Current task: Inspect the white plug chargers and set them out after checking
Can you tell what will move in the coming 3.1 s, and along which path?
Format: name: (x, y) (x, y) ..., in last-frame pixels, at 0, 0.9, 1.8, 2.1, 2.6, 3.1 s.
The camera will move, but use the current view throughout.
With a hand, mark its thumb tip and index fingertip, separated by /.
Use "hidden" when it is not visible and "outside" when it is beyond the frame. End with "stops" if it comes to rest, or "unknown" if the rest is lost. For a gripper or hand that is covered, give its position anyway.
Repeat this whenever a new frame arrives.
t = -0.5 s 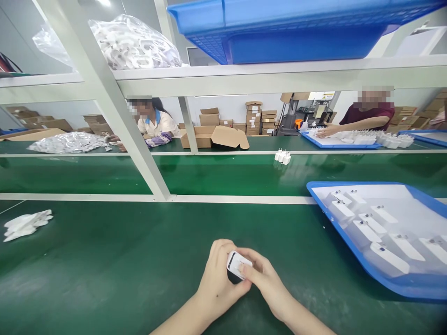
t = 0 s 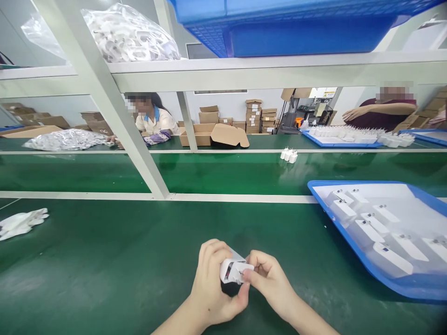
white plug charger: (235, 274) (234, 281) (235, 284) (234, 283) (236, 282) (240, 272)
left hand: (241, 274)/(236, 258) (248, 276)/(237, 269) (246, 276)/(239, 275) (244, 276)/(240, 274) (254, 292)/(242, 271) (245, 280)/(243, 262)
right hand: (241, 270)/(258, 278) (240, 284)/(257, 288) (238, 285)/(257, 288) (239, 284)/(255, 289) (242, 288)/(229, 261) (241, 269)/(233, 258)

